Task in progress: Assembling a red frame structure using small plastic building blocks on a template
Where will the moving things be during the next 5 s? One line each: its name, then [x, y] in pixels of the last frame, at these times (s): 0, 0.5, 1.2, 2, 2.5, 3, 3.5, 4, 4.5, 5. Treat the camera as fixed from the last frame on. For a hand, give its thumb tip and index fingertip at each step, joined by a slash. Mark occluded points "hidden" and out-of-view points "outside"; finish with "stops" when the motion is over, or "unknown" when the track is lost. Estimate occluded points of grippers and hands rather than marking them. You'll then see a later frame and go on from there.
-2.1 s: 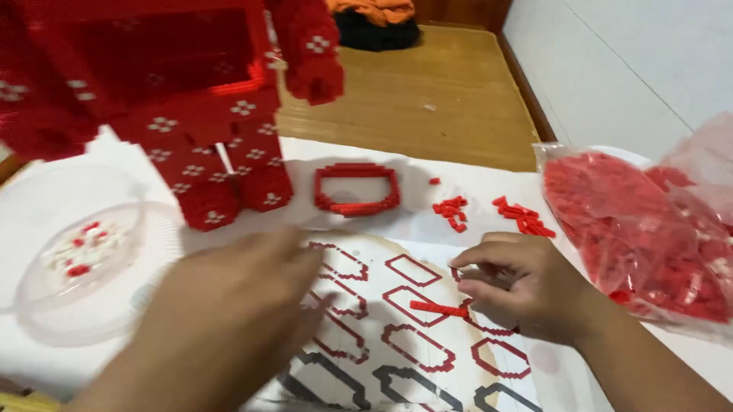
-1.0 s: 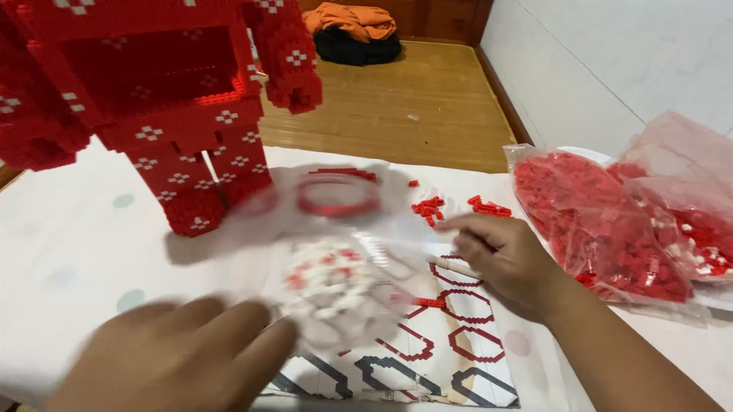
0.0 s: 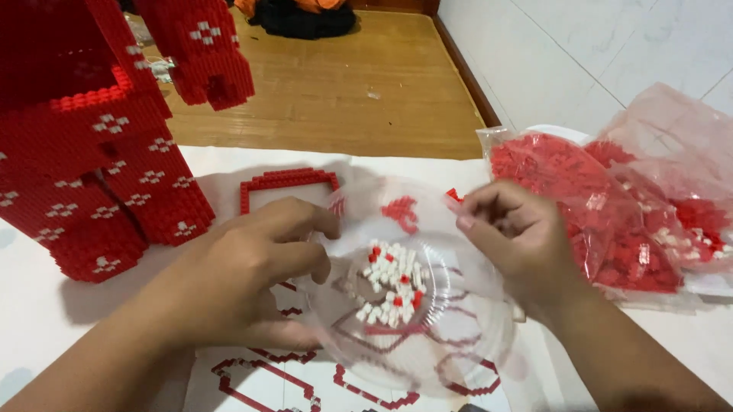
clear plastic bowl: [407, 280] [350, 219] [385, 233] [382, 239] [353, 207] [351, 194] [355, 204] [374, 234] [378, 231] [357, 186]
tiny red block: hidden hidden hidden hidden [456, 318] [428, 314] [430, 306] stops
left hand: [326, 342]/[310, 283] [335, 289]/[303, 244] [344, 298]/[319, 263] [346, 300]/[318, 266] [327, 282]/[294, 245] [323, 267]/[293, 235] [327, 281]/[303, 243] [331, 300]/[304, 263] [339, 298]/[310, 266] [320, 268]/[295, 232]
right hand: [461, 218]/[465, 222] [392, 250]/[380, 233] [395, 259]/[389, 259] [404, 262]/[398, 266] [463, 324]/[460, 317] [436, 319]/[442, 312] [440, 245]/[456, 254] [393, 275]/[390, 259] [399, 272]/[385, 236] [435, 189]/[446, 138]

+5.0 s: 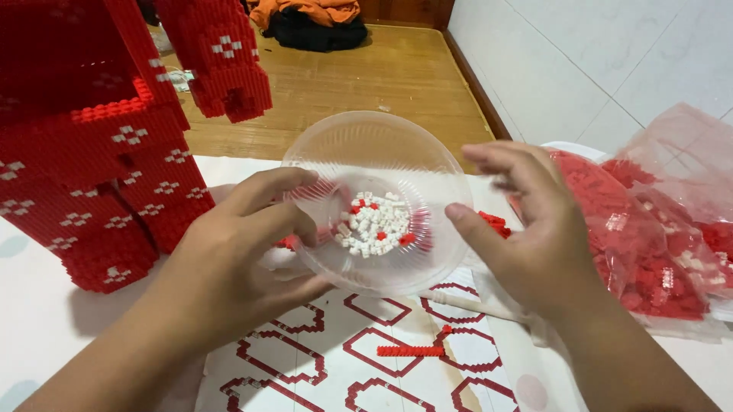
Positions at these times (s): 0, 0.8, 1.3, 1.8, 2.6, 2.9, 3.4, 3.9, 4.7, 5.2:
clear plastic bowl: [378, 206] [348, 171] [360, 176] [363, 181] [368, 204] [387, 247] [407, 268] [370, 190] [345, 164] [361, 184]
left hand: [334, 286]/[310, 248] [317, 253]/[286, 221] [328, 257]/[297, 215] [330, 260]/[302, 218] [334, 276]/[313, 238] [342, 319]/[329, 263] [337, 326]/[318, 285] [325, 268]/[304, 225] [317, 245]/[282, 211] [325, 264]/[290, 229]
right hand: [454, 208]/[466, 156] [481, 178]/[467, 192] [439, 334]/[426, 327] [454, 341]/[443, 341] [478, 333]/[487, 331] [460, 239]/[461, 220] [464, 220]/[448, 182] [536, 150]/[500, 153] [523, 169]/[507, 179] [516, 169]/[508, 180]

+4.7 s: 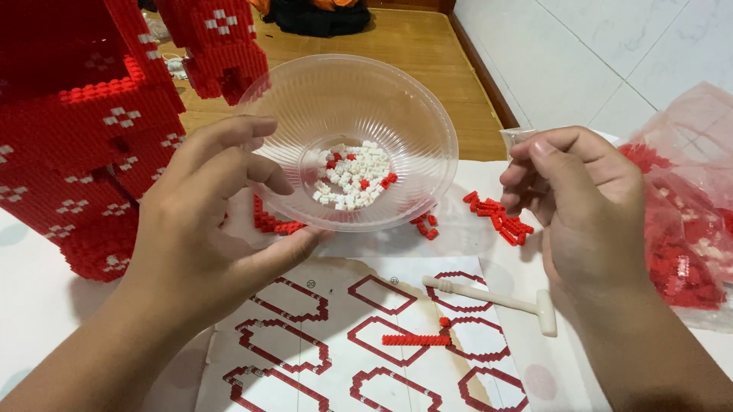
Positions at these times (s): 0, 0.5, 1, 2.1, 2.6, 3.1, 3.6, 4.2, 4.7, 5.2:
clear plastic bowl: [348, 147] [365, 168] [292, 333] [393, 261] [387, 270] [360, 216] [340, 200] [399, 259] [431, 322] [430, 320]
left hand: [320, 231]/[283, 196] [328, 252]/[292, 215] outside [350, 328]/[319, 301] [353, 334]/[315, 304] [316, 303]/[288, 274] [298, 285]/[274, 254] [337, 336]/[308, 299] [357, 391]/[332, 340] [358, 386]/[333, 340]
right hand: [535, 151]/[519, 162] [528, 152]/[519, 163] [482, 174]/[477, 187] [408, 305]/[416, 304] [436, 307]/[439, 315] [452, 242]/[459, 242] [423, 316]/[426, 316] [441, 258]/[442, 243] [415, 295]/[435, 301] [413, 301]/[392, 289]

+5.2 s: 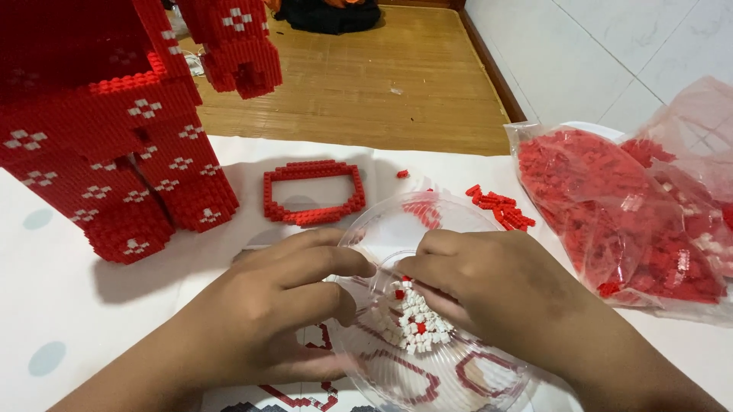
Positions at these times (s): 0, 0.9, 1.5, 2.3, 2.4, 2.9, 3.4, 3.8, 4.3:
clear plastic bowl: [428, 303] [428, 308] [429, 308] [360, 196] [359, 197] [365, 206] [413, 272] [423, 295] [421, 294]
left hand: [360, 361]/[337, 320] [361, 364]/[338, 321] [359, 365]/[339, 323] [327, 274]/[298, 247] [329, 278]/[295, 252] [328, 278]/[299, 252] [351, 331]/[321, 297] [356, 356]/[331, 314] [357, 360]/[332, 315]
right hand: [415, 289]/[395, 277] [405, 303]/[399, 295] [402, 306]/[409, 303] [441, 317]/[435, 314] [443, 316]/[437, 319] [445, 306]/[438, 303] [433, 268]/[433, 259] [426, 275]/[448, 284] [415, 283]/[420, 284]

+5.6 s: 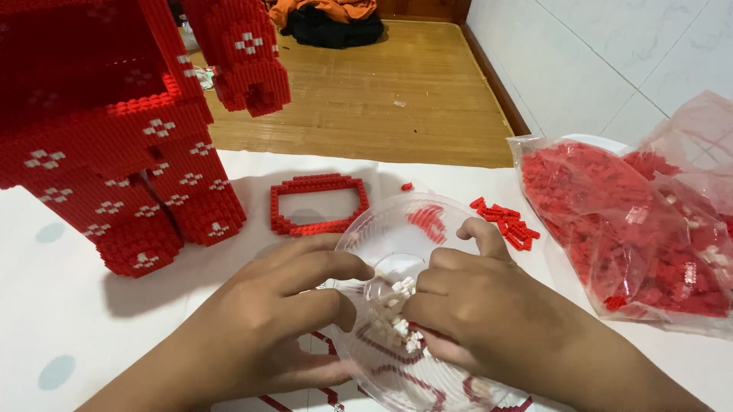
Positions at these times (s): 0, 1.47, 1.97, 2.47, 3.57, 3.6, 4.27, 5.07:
clear plastic bowl: [424, 303] [144, 336] [102, 328] [10, 311] [45, 308] stops
bunch of tiny red blocks: [441, 313] [441, 313] [441, 313] [441, 313] [441, 313] [441, 313] [441, 309] [441, 284]
left hand: [364, 368]/[336, 327] outside/[44, 352] unknown
right hand: [418, 332]/[421, 325] [454, 303]/[449, 308] [463, 286]/[448, 286] [463, 299]/[464, 295] [450, 346]/[413, 311] [448, 346]/[415, 315] [447, 334]/[424, 319] [436, 299]/[433, 292]

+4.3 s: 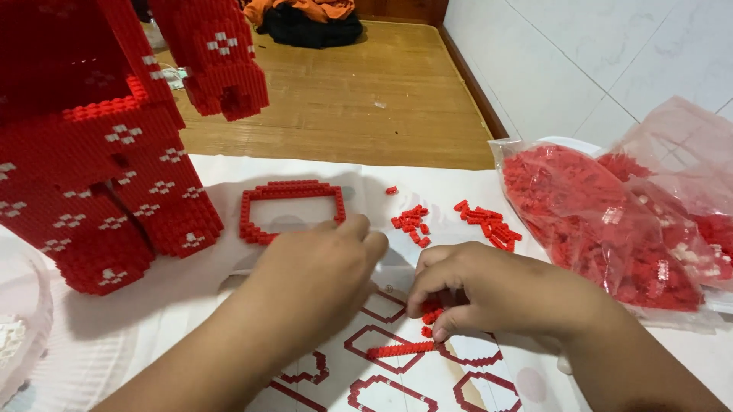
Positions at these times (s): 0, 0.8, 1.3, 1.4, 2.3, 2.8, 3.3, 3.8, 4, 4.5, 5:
straight red block strip: [401, 349] [401, 349] [401, 349] [401, 349] [401, 349] [401, 349] [401, 349] [401, 349] [401, 349] [401, 349] [387, 356]
tiny red block: [427, 332] [427, 332] [427, 332] [427, 332] [427, 332] [427, 332] [409, 310] hidden hidden hidden hidden
bunch of tiny red blocks: [431, 312] [431, 287] [366, 249] [338, 239] [302, 216] stops
left hand: [362, 281]/[359, 262] [338, 265]/[330, 258] [327, 288]/[284, 281] [313, 286]/[272, 268] [239, 251]/[240, 262] [390, 306]/[408, 302] [391, 307]/[379, 317] [287, 224]/[282, 247] [259, 231]/[255, 237] [381, 366]/[362, 345] [351, 385]/[318, 343]
right hand: [438, 338]/[414, 323] [426, 303]/[423, 296] [362, 265]/[361, 259] [336, 255]/[335, 251] [321, 203]/[304, 202] [449, 306]/[434, 304] [416, 320]/[406, 319] [407, 288]/[408, 270] [411, 283]/[417, 282] [431, 324]/[453, 312] [435, 347]/[473, 340]

